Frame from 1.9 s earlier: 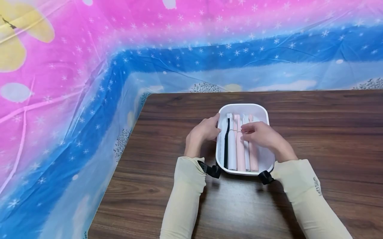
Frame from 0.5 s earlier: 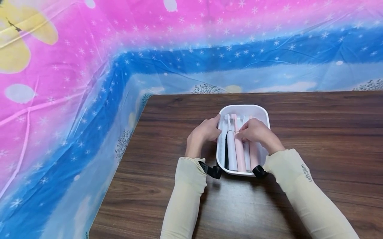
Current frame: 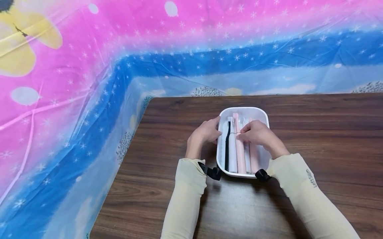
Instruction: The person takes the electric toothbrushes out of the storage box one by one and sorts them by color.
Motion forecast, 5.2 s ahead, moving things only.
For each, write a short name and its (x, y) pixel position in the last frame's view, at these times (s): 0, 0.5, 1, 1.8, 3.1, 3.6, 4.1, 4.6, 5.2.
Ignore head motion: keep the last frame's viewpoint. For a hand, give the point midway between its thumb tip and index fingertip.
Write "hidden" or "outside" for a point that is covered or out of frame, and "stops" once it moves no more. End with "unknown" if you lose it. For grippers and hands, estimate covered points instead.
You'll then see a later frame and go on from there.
pink electric toothbrush: (239, 145) (240, 144) (241, 144) (244, 141) (257, 126) (263, 121) (268, 117) (279, 106) (294, 100)
right hand: (233, 135) (234, 135) (235, 134) (238, 130) (252, 115) (258, 109) (263, 105) (274, 98) (288, 94)

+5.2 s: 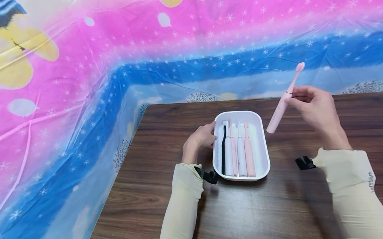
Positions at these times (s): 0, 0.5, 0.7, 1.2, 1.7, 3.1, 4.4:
pink electric toothbrush: (284, 102) (290, 106) (292, 106) stops
right hand: (278, 97) (286, 98) (287, 99) (288, 101) (285, 103) (287, 104) (300, 90)

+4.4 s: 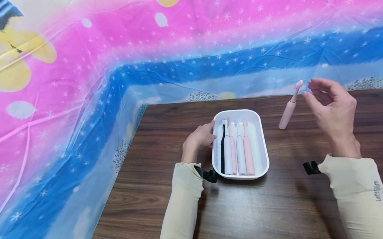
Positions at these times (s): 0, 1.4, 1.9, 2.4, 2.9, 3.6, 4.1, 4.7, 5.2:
right hand: (298, 88) (253, 98) (242, 101) (233, 107) (228, 113) (224, 121) (223, 126) (222, 132) (221, 134)

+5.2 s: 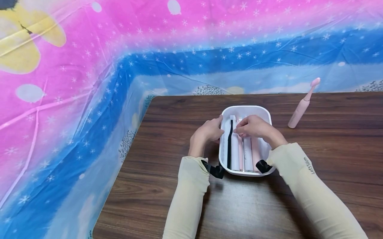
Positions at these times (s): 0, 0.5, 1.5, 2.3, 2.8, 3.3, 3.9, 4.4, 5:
white electric toothbrush: (235, 143) (235, 143) (235, 144) (238, 143) (239, 141) (239, 137) (242, 133) (248, 129) (259, 125)
right hand: (229, 130) (228, 133) (228, 136) (231, 131) (232, 129) (233, 124) (236, 121) (243, 117) (254, 114)

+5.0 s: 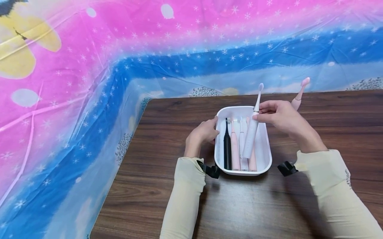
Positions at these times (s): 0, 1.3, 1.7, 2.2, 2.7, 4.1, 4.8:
white electric toothbrush: (253, 125) (279, 114) (285, 113) (294, 114) (304, 113) (313, 108) (311, 108)
right hand: (248, 114) (273, 103) (280, 103) (286, 105) (295, 104) (306, 101) (304, 101)

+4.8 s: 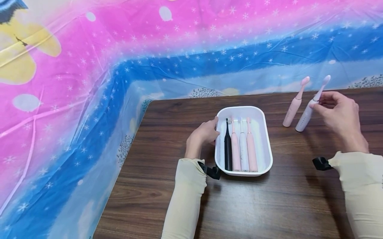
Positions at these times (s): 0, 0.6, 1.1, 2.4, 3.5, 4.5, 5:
right hand: (305, 100) (302, 103) (302, 104) (312, 108) (274, 120) (246, 129) (241, 136)

